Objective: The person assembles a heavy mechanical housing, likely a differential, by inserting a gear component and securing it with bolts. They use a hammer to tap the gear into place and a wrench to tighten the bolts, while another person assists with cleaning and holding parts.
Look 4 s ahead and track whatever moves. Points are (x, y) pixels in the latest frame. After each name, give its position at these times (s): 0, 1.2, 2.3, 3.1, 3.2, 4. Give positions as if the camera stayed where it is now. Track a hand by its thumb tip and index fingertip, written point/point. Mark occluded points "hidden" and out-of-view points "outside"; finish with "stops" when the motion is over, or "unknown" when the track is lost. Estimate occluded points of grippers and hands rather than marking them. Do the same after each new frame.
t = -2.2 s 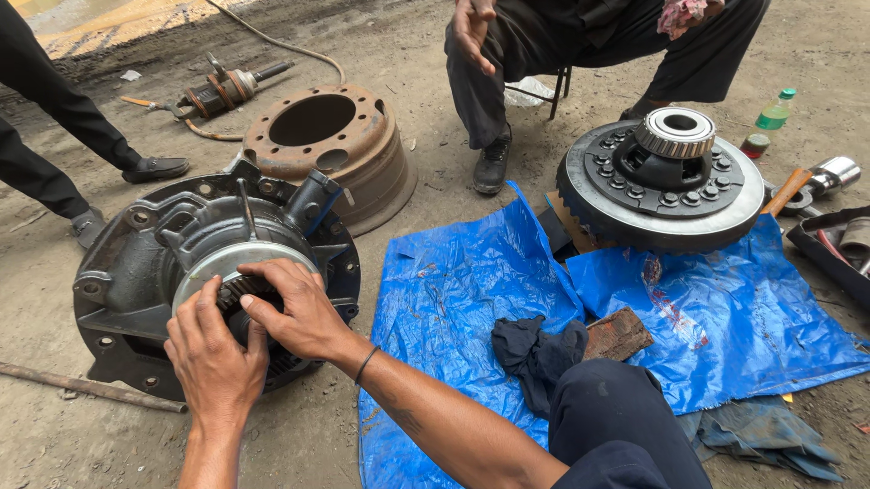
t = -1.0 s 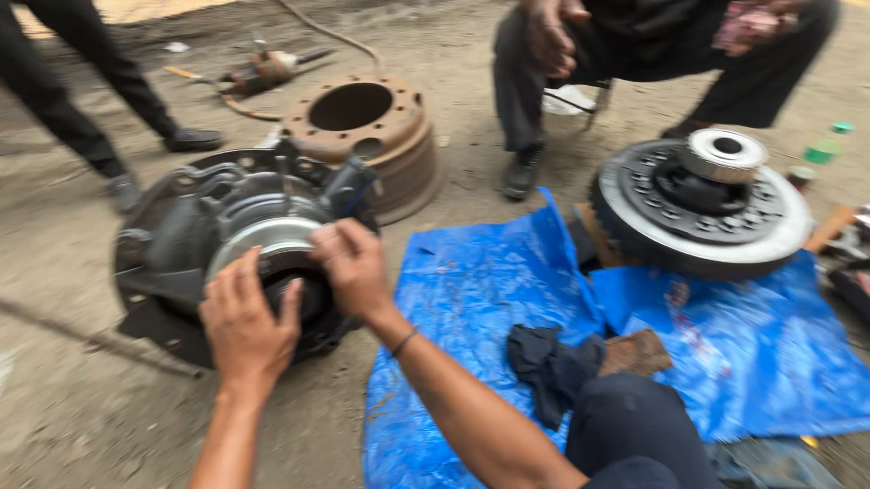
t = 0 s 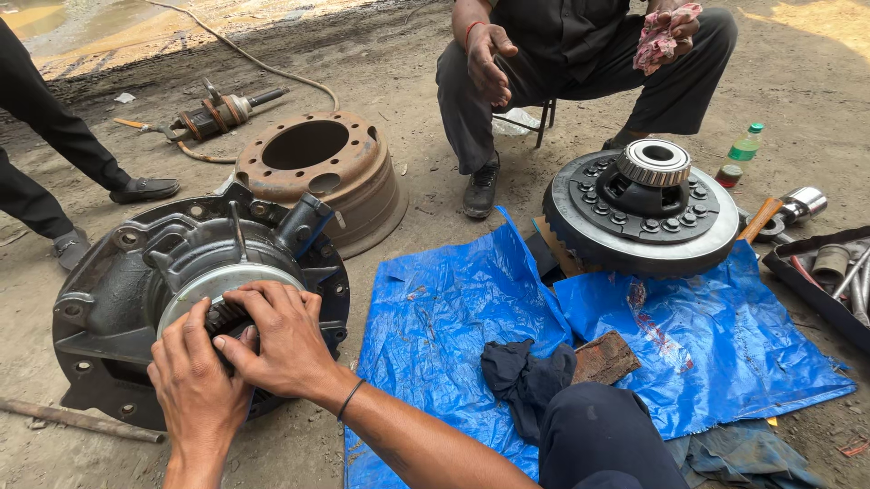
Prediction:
right hand: (222, 349)/(231, 300) (223, 349)/(239, 289) stops

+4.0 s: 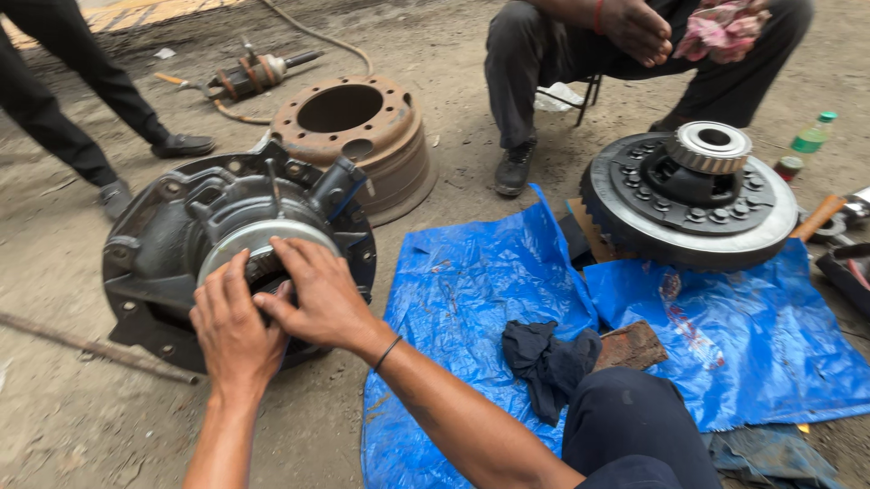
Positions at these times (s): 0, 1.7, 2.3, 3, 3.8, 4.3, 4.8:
black differential carrier housing: (239, 258) (231, 276) (218, 277) (244, 261) (216, 279) (239, 302) (311, 444)
left hand: (289, 286)/(243, 251) (324, 271)/(291, 250) (275, 295)/(244, 270) (281, 283)/(246, 270) (292, 338)/(285, 334) (322, 416)/(287, 393) outside

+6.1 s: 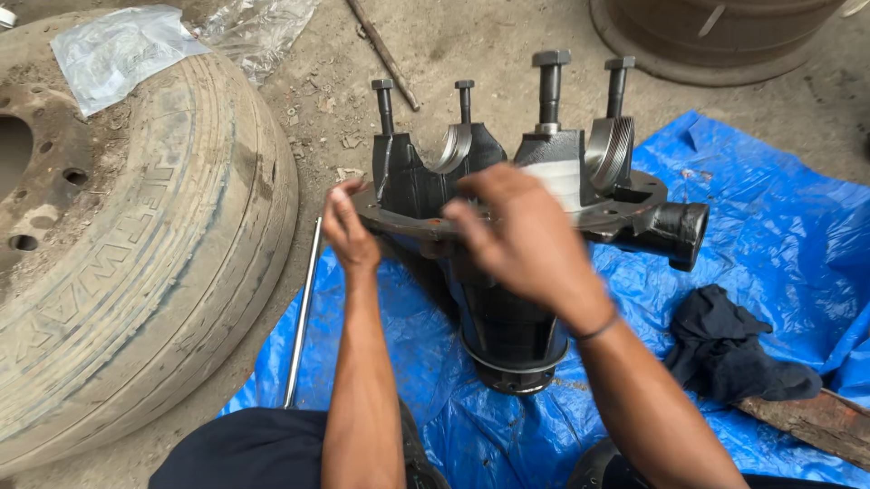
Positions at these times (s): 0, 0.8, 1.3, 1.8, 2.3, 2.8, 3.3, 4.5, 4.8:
black differential carrier housing: (503, 244) (533, 252) (607, 263) (633, 265) (654, 258) (604, 252) (591, 229) (653, 264) (713, 255)
large steel hex bolt: (617, 86) (617, 86) (617, 86) (617, 86) (617, 86) (798, 204) (808, 200) (846, 200) (851, 194)
left hand: (335, 193)/(360, 185) (335, 203)/(375, 228) (690, 260)/(631, 256) (778, 286)/(706, 294) outside/(791, 321) (809, 298)/(735, 299) (781, 338)/(754, 288) (732, 284)/(719, 239) (725, 278)/(708, 237)
right hand: (457, 207)/(474, 185) (412, 268)/(458, 238) (668, 317)/(672, 246) (742, 348)/(734, 269) (841, 372)/(835, 288) outside/(838, 167) outside/(825, 169) outside/(842, 159) (834, 186)/(840, 204)

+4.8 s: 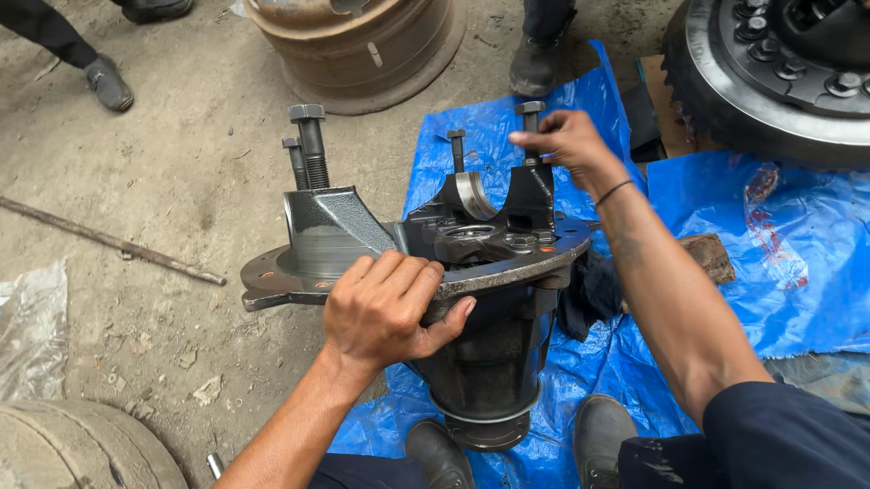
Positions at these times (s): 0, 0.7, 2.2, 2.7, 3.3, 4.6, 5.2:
black differential carrier housing: (455, 278) (454, 284) (423, 308) stops
left hand: (468, 298)/(433, 277) (469, 297)/(437, 279) (335, 149)/(348, 155) (339, 157)/(351, 162) (345, 161)/(330, 157) (343, 164)/(342, 154) (350, 158)/(332, 142)
right hand: (517, 134)/(535, 137) (508, 77)/(513, 114) (306, 119)/(350, 115) (312, 119)/(338, 100) (312, 113)/(330, 104) (314, 120)/(330, 101) (315, 110)/(330, 98)

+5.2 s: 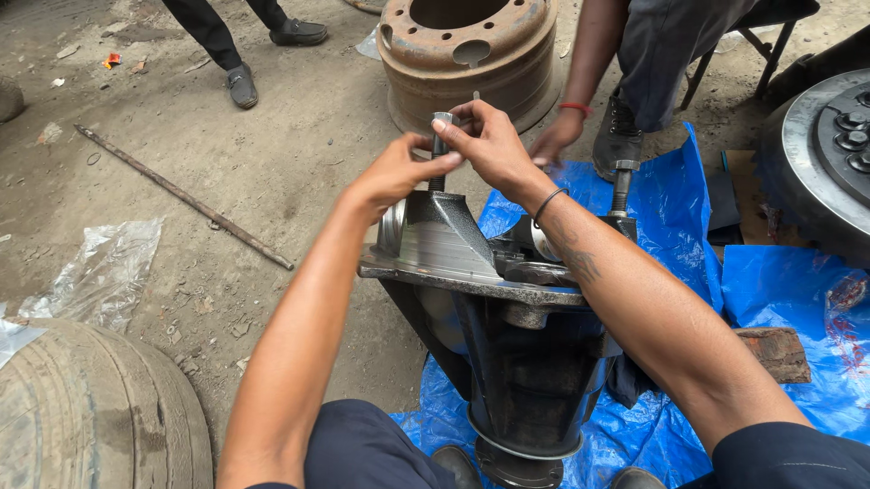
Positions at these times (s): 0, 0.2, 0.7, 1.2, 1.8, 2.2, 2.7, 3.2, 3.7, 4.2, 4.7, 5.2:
large steel hex bolt: (440, 149) (441, 149) (441, 147) (442, 149) (444, 147) (444, 143) (441, 142) (443, 141) (445, 139) (443, 157) (459, 149) (836, 199)
left hand: (457, 170)/(439, 155) (453, 175)/(445, 163) (463, 176)/(430, 156) (461, 165)/(445, 144) (467, 176)/(437, 155) (467, 176)/(435, 158) (461, 171)/(443, 149) (464, 174)/(449, 156) (462, 177)/(432, 156) (453, 174)/(430, 143) (452, 179)/(453, 151) (425, 167)/(432, 170)
right hand: (438, 124)/(448, 117) (440, 119)/(448, 119) (450, 109)/(451, 119) (456, 104)/(455, 122) (462, 100)/(458, 129) (460, 101)/(457, 128) (450, 110)/(451, 118) (451, 112)/(454, 116) (452, 114)/(454, 117) (435, 143)/(446, 149) (471, 140)/(475, 139) outside/(868, 207)

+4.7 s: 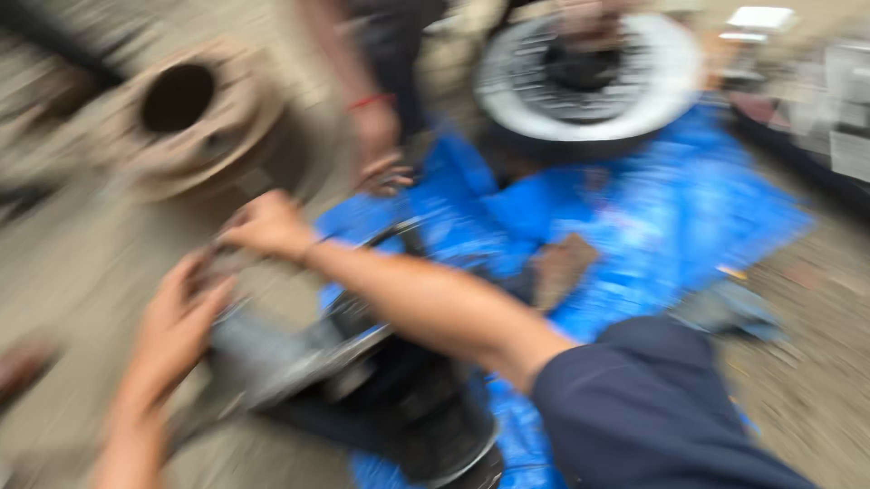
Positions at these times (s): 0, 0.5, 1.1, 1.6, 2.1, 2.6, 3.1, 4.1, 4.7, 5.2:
black differential carrier housing: (360, 380) (360, 380) (360, 380) (360, 380) (360, 380) (360, 368) (349, 368) (325, 376) stops
large steel hex bolt: (217, 251) (511, 143) (680, 211) (671, 215) hidden hidden hidden hidden hidden hidden
left hand: (219, 288)/(208, 258) (207, 278)/(220, 274) (231, 278)/(241, 277) unknown
right hand: (222, 237)/(229, 233) (535, 135)/(531, 139) (685, 215)/(691, 211) (662, 230)/(681, 220) (397, 283)/(370, 256) (323, 361)/(329, 335) (311, 359)/(329, 338) (214, 342)/(236, 322) (137, 299)/(190, 273) (134, 286)/(166, 279)

